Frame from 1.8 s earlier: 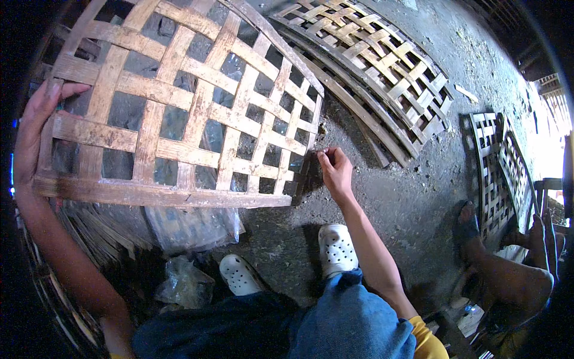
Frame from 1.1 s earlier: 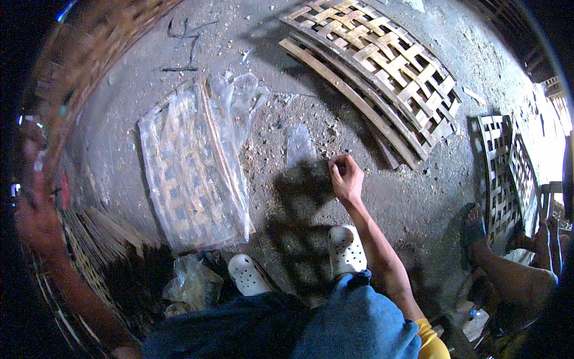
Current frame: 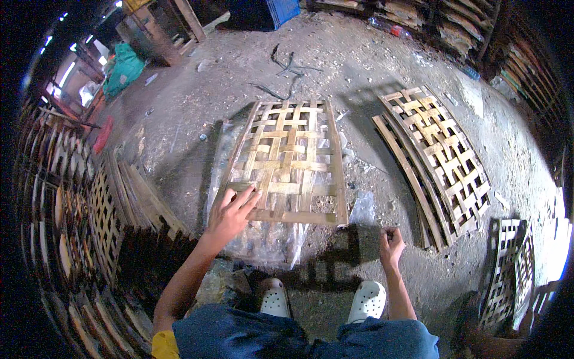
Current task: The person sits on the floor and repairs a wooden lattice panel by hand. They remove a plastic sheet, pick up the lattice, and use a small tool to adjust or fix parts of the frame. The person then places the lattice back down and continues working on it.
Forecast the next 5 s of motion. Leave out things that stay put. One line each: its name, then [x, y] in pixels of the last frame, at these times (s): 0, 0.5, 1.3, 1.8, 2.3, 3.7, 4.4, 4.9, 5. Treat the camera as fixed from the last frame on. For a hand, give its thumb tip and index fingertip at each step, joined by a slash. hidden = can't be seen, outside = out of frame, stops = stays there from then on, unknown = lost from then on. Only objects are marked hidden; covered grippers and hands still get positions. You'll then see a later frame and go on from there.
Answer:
woven bamboo lattice panel: [287, 156] [208, 92] [253, 187] [256, 185] [255, 183] [256, 179] [253, 183] stops
left hand: [242, 207]/[255, 193] [170, 147]/[178, 140] [237, 255]/[245, 243] [267, 254]/[276, 252] [268, 261]/[274, 267] [302, 218]/[297, 199] [295, 123]/[292, 100] [299, 131]/[295, 111] [294, 126]/[291, 109]
right hand: [383, 231]/[386, 231] [386, 230]/[388, 231] [388, 230]/[391, 231] [387, 232]/[389, 231] [386, 232]/[389, 231] [377, 235]/[381, 231] [375, 214]/[376, 207] stops

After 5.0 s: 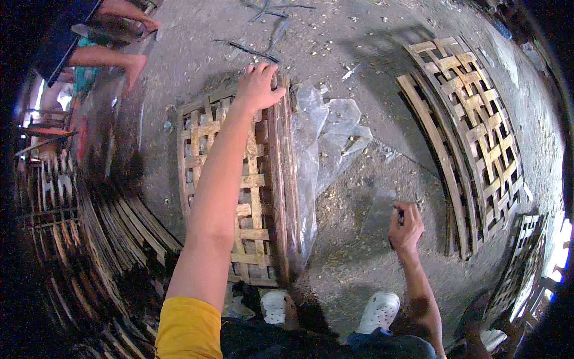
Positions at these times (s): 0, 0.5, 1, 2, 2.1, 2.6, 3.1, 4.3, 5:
woven bamboo lattice panel: [233, 178] [238, 176] [225, 176] [179, 197] [165, 202] [149, 211] [192, 203] [239, 182] [240, 176]
left hand: [281, 90]/[274, 67] [293, 82]/[286, 72] [253, 53]/[246, 51] [132, 28]/[137, 24] [100, 38]/[112, 31] [68, 58]/[85, 36] [184, 25]/[188, 30] [309, 92]/[300, 68] [300, 145]/[299, 108]
right hand: [396, 211]/[397, 205] [397, 213]/[397, 208] [396, 213]/[396, 209] [398, 213]/[399, 207] [397, 213]/[400, 205] [309, 205]/[311, 178] [309, 190]/[311, 163] [344, 191]/[349, 163] [357, 147]/[362, 141]

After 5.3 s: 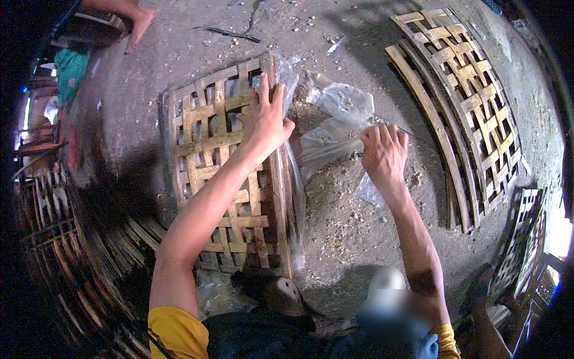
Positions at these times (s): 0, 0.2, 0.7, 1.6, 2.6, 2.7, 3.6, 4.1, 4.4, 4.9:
woven bamboo lattice panel: [228, 162] [227, 159] [223, 158] [226, 165] [223, 185] [216, 181] [232, 169] [197, 204] [216, 189] [216, 183]
clear plastic sheet: [336, 126] [368, 144] [370, 170] [367, 169] [403, 193] stops
left hand: [286, 123]/[279, 85] [283, 121]/[274, 82] [280, 122]/[267, 92] [283, 103]/[268, 71] [255, 97]/[246, 58] [254, 98]/[245, 59] [288, 98]/[274, 68] [171, 142]/[154, 140] [194, 159]/[180, 159] [184, 160]/[178, 160]
right hand: [365, 138]/[368, 135] [414, 155]/[414, 151] [410, 186]/[413, 186] [406, 183]/[410, 182] [423, 215]/[428, 204] [395, 216]/[397, 207] [319, 248]/[325, 243] [328, 216]/[335, 194] [294, 192]/[310, 160] [276, 202]/[295, 165]

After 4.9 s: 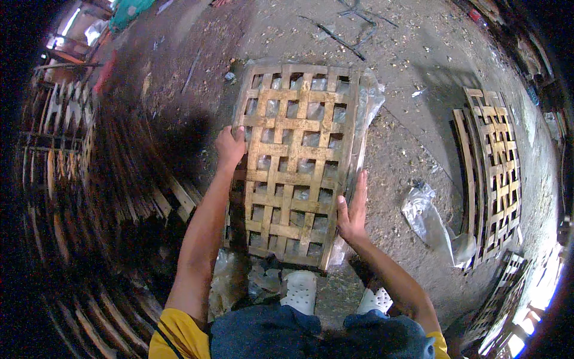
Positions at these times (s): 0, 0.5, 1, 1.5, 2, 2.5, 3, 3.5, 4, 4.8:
woven bamboo lattice panel: [294, 160] [300, 160] [329, 166] [415, 193] stops
woven bamboo lattice panel: [496, 166] [496, 166] [496, 166] [501, 173] [520, 172] [521, 151] [434, 214] [423, 214] [416, 217] [420, 222]
left hand: [241, 128]/[232, 126] [251, 128]/[241, 125] [247, 127]/[238, 121] [244, 110]/[240, 98] [276, 58]/[293, 32] [425, 58]/[402, 18] [325, 142]/[322, 121] [345, 161]/[344, 166] [308, 164]/[306, 160] [312, 161]/[308, 161]
right hand: [339, 197]/[363, 172] [336, 196]/[360, 172] [350, 201]/[373, 175] [474, 212]/[492, 206] [512, 214]/[517, 210] unknown

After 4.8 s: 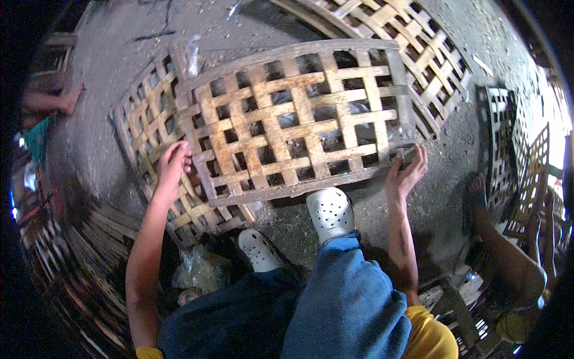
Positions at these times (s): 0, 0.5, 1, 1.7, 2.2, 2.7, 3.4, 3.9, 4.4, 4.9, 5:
left hand: [184, 145]/[188, 145] [188, 145]/[190, 146] [190, 145]/[190, 146] [194, 152]/[193, 153] [195, 152]/[191, 154] [195, 151]/[192, 152] [195, 151]/[192, 153] [195, 151]/[192, 155] [195, 151]/[192, 152] [193, 151]/[191, 153] [190, 152]/[188, 153]
right hand: [400, 154]/[418, 144] [396, 145]/[414, 135] [406, 129]/[413, 122] [345, 50]/[354, 44] [347, 52]/[350, 46] [352, 71]/[358, 69] [367, 98]/[364, 94] [308, 127]/[307, 119] [347, 122]/[347, 116] [341, 155]/[339, 147] [340, 155]/[338, 146]

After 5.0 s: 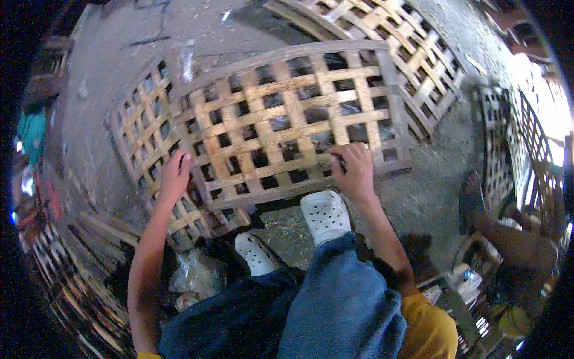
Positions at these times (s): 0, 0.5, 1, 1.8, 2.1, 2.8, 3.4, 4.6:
woven bamboo lattice panel: [289, 121] [284, 121] [284, 121] [284, 121] [284, 121] [284, 121] [284, 121] [158, 20]
left hand: [186, 156]/[184, 157] [181, 156]/[178, 160] [158, 137]/[155, 137] [149, 284]/[150, 268] outside/[221, 341] outside [226, 306]/[210, 285] [182, 196]/[181, 214]
right hand: [334, 158]/[332, 149] [418, 189]/[432, 179] [423, 198]/[438, 190] [239, 235]/[223, 212] [228, 261]/[213, 242] [241, 280]/[229, 263] [421, 148]/[374, 131] [356, 101]/[293, 10]

